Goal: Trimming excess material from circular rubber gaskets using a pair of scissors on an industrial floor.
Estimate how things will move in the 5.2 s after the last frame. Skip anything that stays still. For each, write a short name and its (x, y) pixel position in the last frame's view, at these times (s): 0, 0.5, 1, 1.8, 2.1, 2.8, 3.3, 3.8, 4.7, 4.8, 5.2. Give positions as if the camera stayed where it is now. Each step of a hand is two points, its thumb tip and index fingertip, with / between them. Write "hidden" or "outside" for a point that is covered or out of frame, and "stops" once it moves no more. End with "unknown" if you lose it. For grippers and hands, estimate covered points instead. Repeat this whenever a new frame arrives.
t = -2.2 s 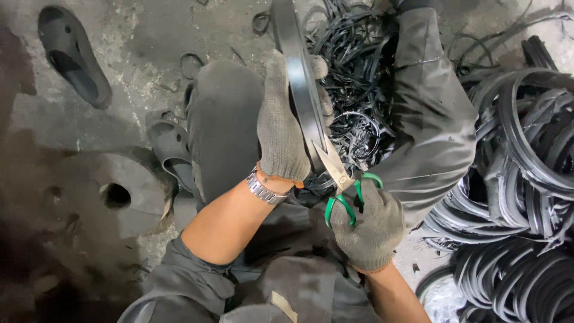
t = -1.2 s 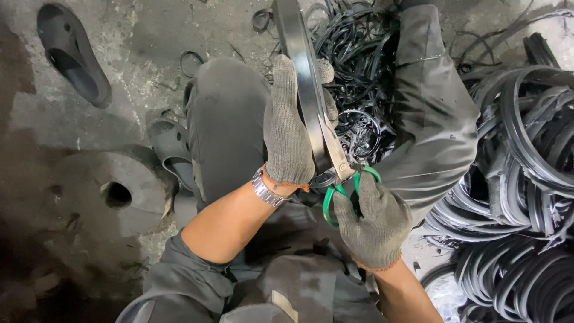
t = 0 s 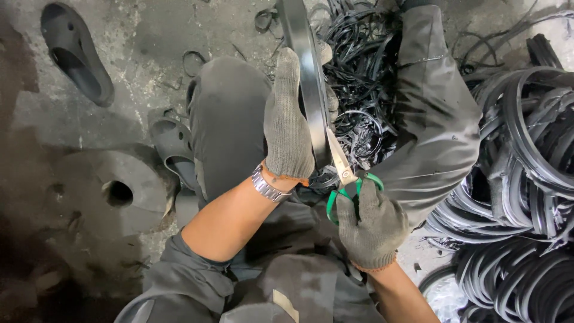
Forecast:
green-handled scissors: (345, 175) (344, 169) (401, 137) (345, 169) (345, 170) (351, 170) (347, 177) (348, 174) (347, 160) (347, 156) (423, 105)
smooth black rubber gasket: (309, 77) (306, 76) (321, 87) (315, 89) (313, 89) (314, 82) (304, 86) (311, 81) (315, 70) (315, 69) (339, 91)
left hand: (289, 61)/(325, 57) (283, 57)/(323, 53) (302, 74)/(333, 75) (294, 73)/(331, 73) (291, 73)/(327, 72) (289, 68)/(333, 74) (277, 60)/(318, 68) (292, 74)/(319, 68) (302, 72)/(326, 70) (302, 66)/(333, 64) (323, 84)/(362, 97)
right hand: (339, 195)/(364, 175) (336, 188)/(362, 171) (397, 162)/(409, 142) (334, 192)/(365, 167) (336, 195)/(364, 168) (344, 193)/(367, 173) (344, 197)/(364, 175) (340, 195)/(367, 175) (339, 187)/(365, 167) (339, 181)/(364, 161) (413, 130)/(418, 114)

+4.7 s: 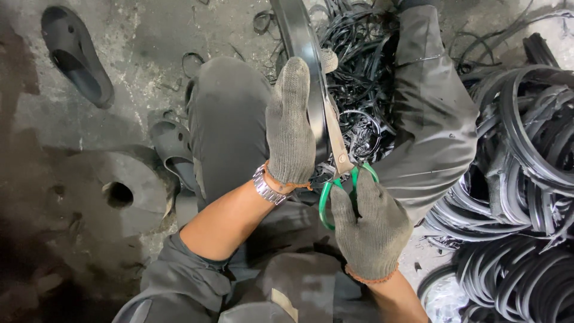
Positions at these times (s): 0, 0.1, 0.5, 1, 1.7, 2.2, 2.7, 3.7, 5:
green-handled scissors: (343, 161) (343, 157) (416, 106) (359, 165) (345, 160) (346, 168) (348, 157) (354, 168) (349, 153)
smooth black rubber gasket: (309, 74) (309, 73) (333, 93) (327, 101) (316, 82) (318, 84) (317, 80) (325, 98) (321, 78)
left hand: (296, 75)/(320, 73) (296, 70)/(327, 67) (317, 86)/(356, 99) (310, 77)/(345, 87) (295, 75)/(321, 79) (300, 83)/(332, 83) (301, 78)/(331, 80) (309, 77)/(343, 70) (295, 74)/(348, 69)
right hand: (335, 188)/(361, 167) (335, 182)/(359, 162) (407, 131)/(412, 114) (355, 192)/(370, 169) (336, 188)/(362, 163) (336, 195)/(364, 167) (339, 185)/(363, 161) (345, 193)/(372, 170) (336, 182)/(369, 154)

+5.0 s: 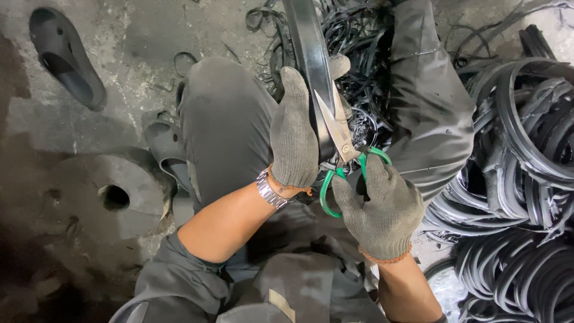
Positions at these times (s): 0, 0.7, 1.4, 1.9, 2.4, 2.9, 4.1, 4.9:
green-handled scissors: (347, 150) (356, 151) (351, 178) (343, 171) (340, 167) (356, 139) (345, 181) (342, 176)
left hand: (289, 70)/(344, 64) (294, 71)/(339, 72) (286, 69)/(326, 69) (284, 62)/(326, 74) (288, 70)/(327, 76) (310, 68)/(345, 76) (282, 59)/(320, 64) (281, 64)/(322, 71)
right hand: (334, 179)/(367, 151) (352, 179)/(367, 160) (347, 204)/(362, 187) (338, 193)/(359, 175) (332, 192)/(358, 172) (349, 165)/(366, 145) (342, 202)/(361, 183) (336, 196)/(356, 178)

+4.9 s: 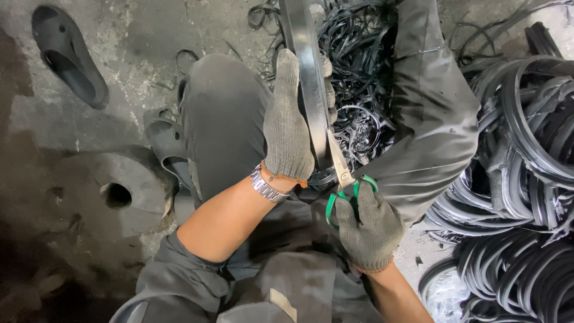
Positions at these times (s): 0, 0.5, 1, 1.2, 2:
green-handled scissors: (344, 177) (346, 168) (345, 166) (345, 166) (411, 116)
smooth black rubber gasket: (309, 76) (316, 75) (315, 74) (316, 74) (337, 89)
left hand: (286, 63)/(326, 70) (296, 66)/(331, 71) (294, 69)/(328, 70) (295, 69)/(328, 70) (320, 79)/(347, 86)
right hand: (338, 196)/(359, 179) (338, 194)/(363, 174) (337, 194)/(362, 173) (338, 195)/(363, 173) (405, 139)/(413, 123)

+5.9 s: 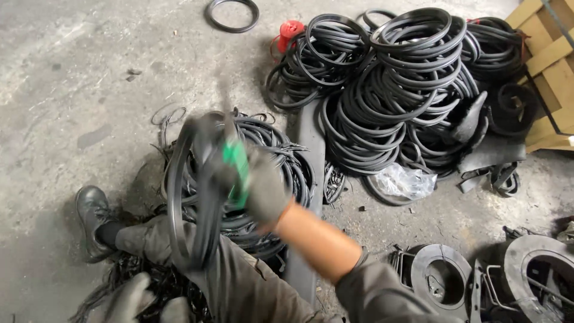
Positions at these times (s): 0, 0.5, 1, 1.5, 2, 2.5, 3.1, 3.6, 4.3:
green-handled scissors: (235, 166) (429, 49) (331, 168) (232, 165) hidden hidden (188, 202) (217, 216) (203, 225)
smooth black rubber gasket: (199, 190) (405, 19) (409, 56) hidden hidden hidden hidden hidden hidden
black rubber gasket with ragged edges: (215, 163) (215, 163) (215, 163) (215, 163) (207, 147) (197, 129) (136, 315) (165, 317) (159, 320)
right hand: (222, 161)/(218, 157) (417, 56)/(422, 58) (317, 173)/(321, 177) (241, 170)/(245, 154) unknown

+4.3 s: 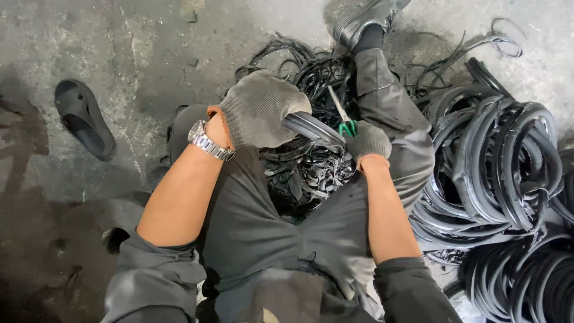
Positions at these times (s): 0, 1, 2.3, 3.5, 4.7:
green-handled scissors: (345, 119) (318, 130) stops
black rubber gasket with ragged edges: (303, 128) (328, 118) (352, 108) (280, 66) (256, 48)
left hand: (287, 130)/(297, 124) (306, 118)/(303, 91) (326, 100)/(328, 58) (216, 34)/(212, 46) (179, 17)/(170, 31)
right hand: (344, 127)/(358, 133) (468, 188)/(442, 189) (370, 86)/(377, 88) (570, 230)/(541, 229) (359, 126)/(363, 135)

